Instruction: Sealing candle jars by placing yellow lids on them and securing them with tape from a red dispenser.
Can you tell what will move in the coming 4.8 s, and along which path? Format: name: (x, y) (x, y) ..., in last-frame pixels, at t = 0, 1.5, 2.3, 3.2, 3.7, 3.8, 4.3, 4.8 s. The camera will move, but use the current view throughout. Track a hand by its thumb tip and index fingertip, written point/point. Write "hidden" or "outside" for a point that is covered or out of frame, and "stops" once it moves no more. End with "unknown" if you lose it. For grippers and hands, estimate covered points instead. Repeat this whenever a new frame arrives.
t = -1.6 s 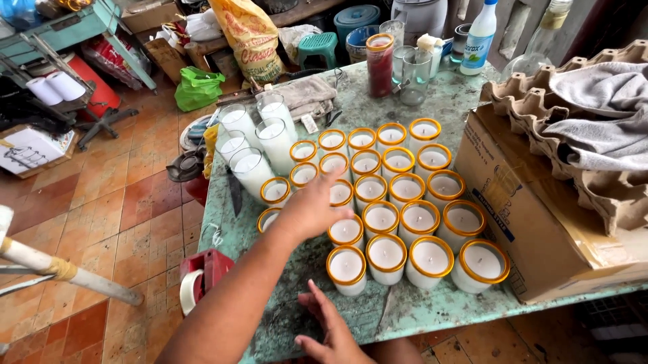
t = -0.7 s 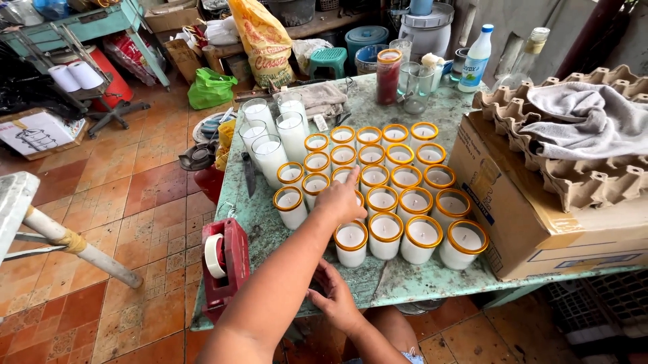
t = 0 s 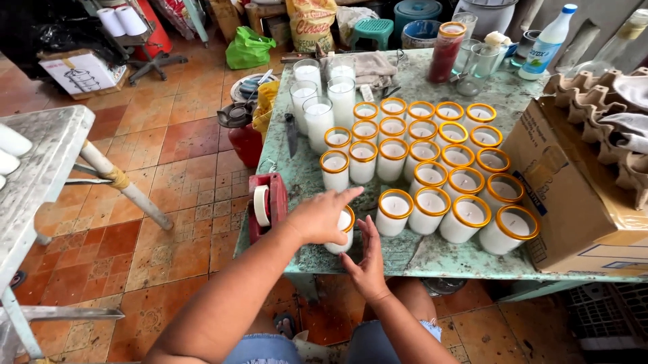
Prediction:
white candle jar with yellow lid: (341, 229) (327, 236) (327, 236) (329, 240) (332, 242) (330, 242) stops
strip of clear tape: hidden (252, 238) (276, 275) hidden hidden hidden hidden hidden
left hand: (342, 237)/(362, 187) (257, 242)/(255, 249) (269, 257)/(271, 263) (323, 253)/(310, 252) (326, 243)/(314, 242) (326, 242)/(315, 241) (327, 241)/(316, 239) (329, 247)/(312, 233)
right hand: (342, 253)/(368, 218) (275, 253)/(279, 246) (284, 295)/(283, 278) (329, 256)/(318, 222) (324, 255)/(317, 221) (325, 252)/(317, 221) (333, 243)/(317, 221) (333, 243)/(317, 222)

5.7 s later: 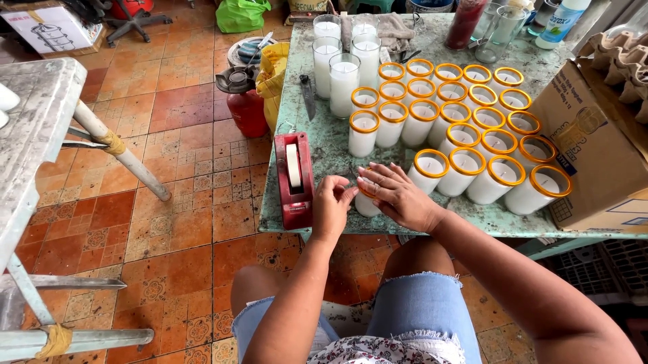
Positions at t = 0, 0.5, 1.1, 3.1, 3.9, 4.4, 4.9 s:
white candle jar with yellow lid: (367, 198) (368, 199) (368, 200) (366, 217) (370, 212) (372, 204) (375, 201)
left hand: (356, 188)/(345, 185) (358, 213)/(357, 183) (361, 218)/(353, 183) (379, 230)/(351, 170) (384, 228)/(356, 169) (381, 225)/(355, 171) (380, 224)/(354, 171)

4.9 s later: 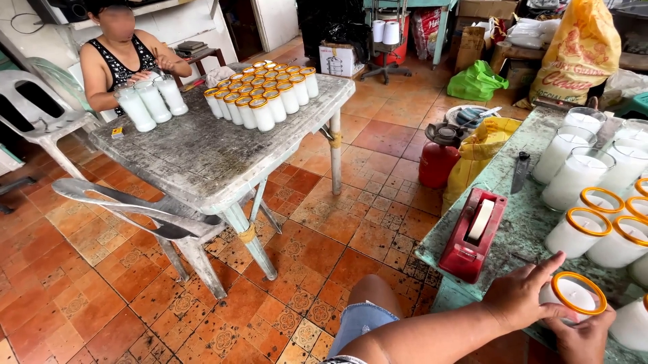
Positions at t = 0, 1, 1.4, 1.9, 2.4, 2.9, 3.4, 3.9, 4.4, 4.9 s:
left hand: (571, 318)/(561, 253) (585, 320)/(561, 249) (569, 309)/(556, 245) (566, 307)/(551, 244) (566, 316)/(550, 244) (582, 322)/(554, 244) (591, 321)/(560, 244) (599, 323)/(559, 244) (591, 321)/(542, 251) (570, 308)/(538, 239)
right hand: (544, 312)/(590, 297) (544, 308)/(578, 286) (536, 307)/(583, 281) (527, 310)/(570, 281) (530, 310)/(572, 278) (534, 304)/(580, 282) (543, 309)/(586, 279) (534, 304)/(586, 286) (537, 309)/(600, 280) (545, 309)/(596, 280)

